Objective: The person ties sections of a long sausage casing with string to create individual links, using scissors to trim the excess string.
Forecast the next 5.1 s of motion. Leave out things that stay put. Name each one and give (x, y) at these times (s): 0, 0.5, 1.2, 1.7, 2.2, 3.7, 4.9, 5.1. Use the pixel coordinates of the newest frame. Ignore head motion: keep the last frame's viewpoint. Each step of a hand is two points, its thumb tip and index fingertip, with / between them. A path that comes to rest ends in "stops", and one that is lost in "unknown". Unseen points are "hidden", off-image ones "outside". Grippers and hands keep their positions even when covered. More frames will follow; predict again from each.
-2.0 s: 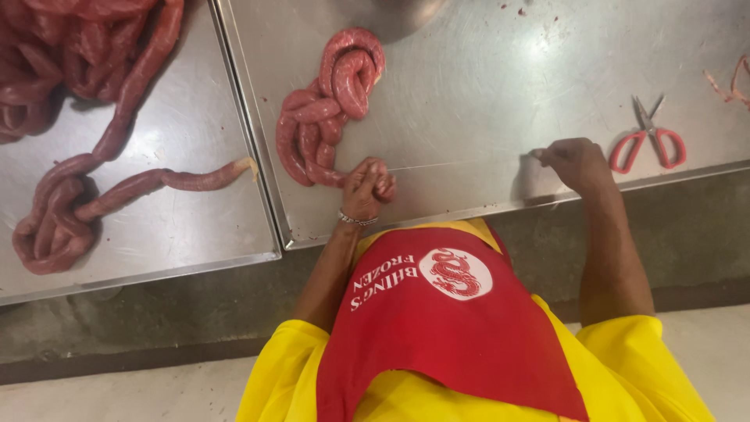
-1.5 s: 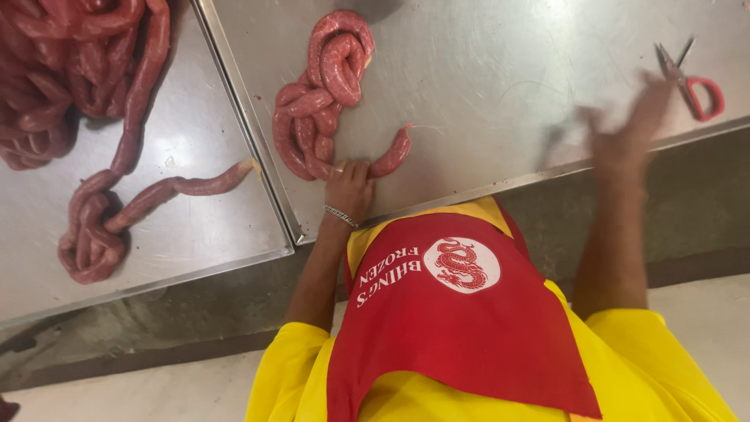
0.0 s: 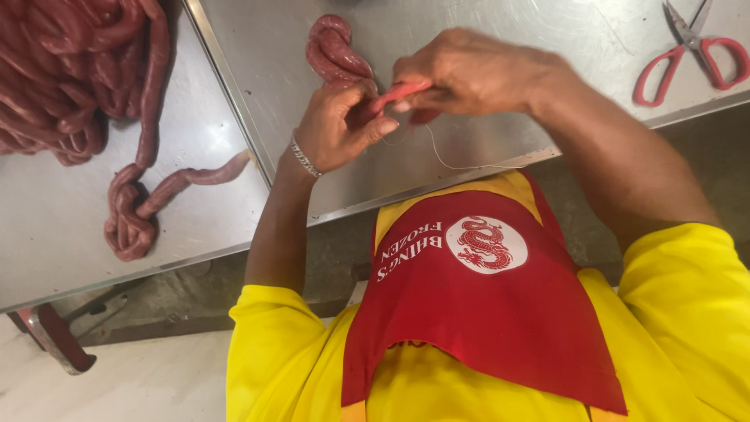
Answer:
long pink sausage with a coiled end: (349, 77) (346, 96) (322, 186) (371, 172) (367, 162) (318, 131) (333, 168) (330, 164)
left hand: (393, 122)/(380, 111) (351, 117)/(335, 97) (323, 200)/(310, 182) (399, 195)/(377, 178) (396, 173)/(378, 174) (305, 137)/(303, 133) (463, 153)/(455, 121) (429, 170)/(416, 169)
right hand: (405, 122)/(407, 99) (491, 65)/(495, 47) (512, 122)/(508, 96) (422, 184)/(400, 146) (392, 177)/(403, 162) (450, 112)/(463, 112) (464, 131)/(477, 119) (487, 139)/(500, 120)

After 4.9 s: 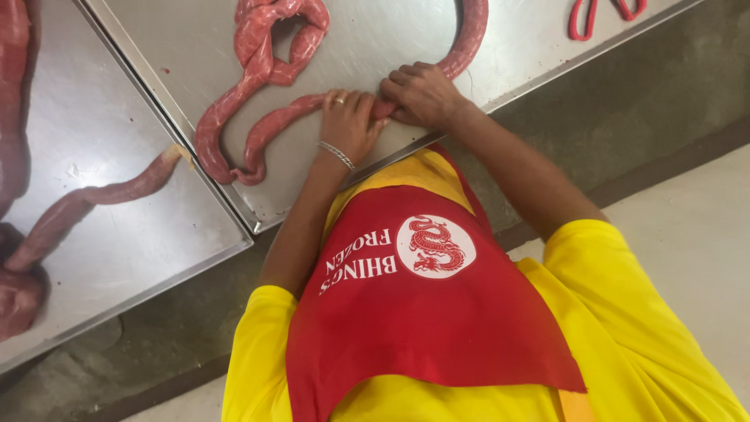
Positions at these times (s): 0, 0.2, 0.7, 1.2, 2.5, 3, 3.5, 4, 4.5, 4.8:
long pink sausage with a coiled end: (248, 164) (243, 161) (197, 158) (197, 147) (174, 165) (176, 147) (179, 164) (184, 174) stops
left hand: (387, 130)/(373, 97) (355, 152)/(341, 153) (390, 171)/(363, 149) (354, 158)/(335, 134) (373, 114)/(354, 106) (373, 104)/(354, 109) (379, 123)/(349, 92) stops
right hand: (384, 106)/(395, 92) (408, 112)/(418, 91) (403, 147)/(412, 133) (530, 87)/(537, 95) unknown

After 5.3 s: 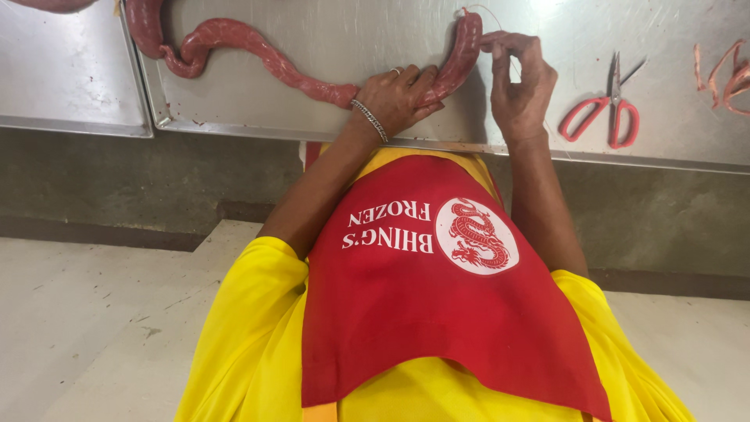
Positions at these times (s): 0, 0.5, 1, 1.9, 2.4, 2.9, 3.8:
long pink sausage with a coiled end: (207, 34) (209, 38) (212, 37) (214, 44) (229, 35) (226, 36) (223, 31)
thin white string: (498, 23) (498, 23) (498, 23) (498, 23) hidden hidden (642, 159)
small metal pricking tool: (485, 46) (469, 80) (456, 82) (461, 76) hidden hidden hidden
left hand: (440, 110)/(432, 70) (442, 111)/(426, 70) (442, 106)/(427, 71) (440, 105)/(422, 84) (442, 114)/(437, 79) (441, 114)/(433, 79) (431, 107)/(417, 79)
right hand: (491, 45)/(494, 44) (483, 75)/(493, 67) (471, 80)/(474, 77) (471, 75)/(476, 73) outside outside (659, 181)/(644, 188)

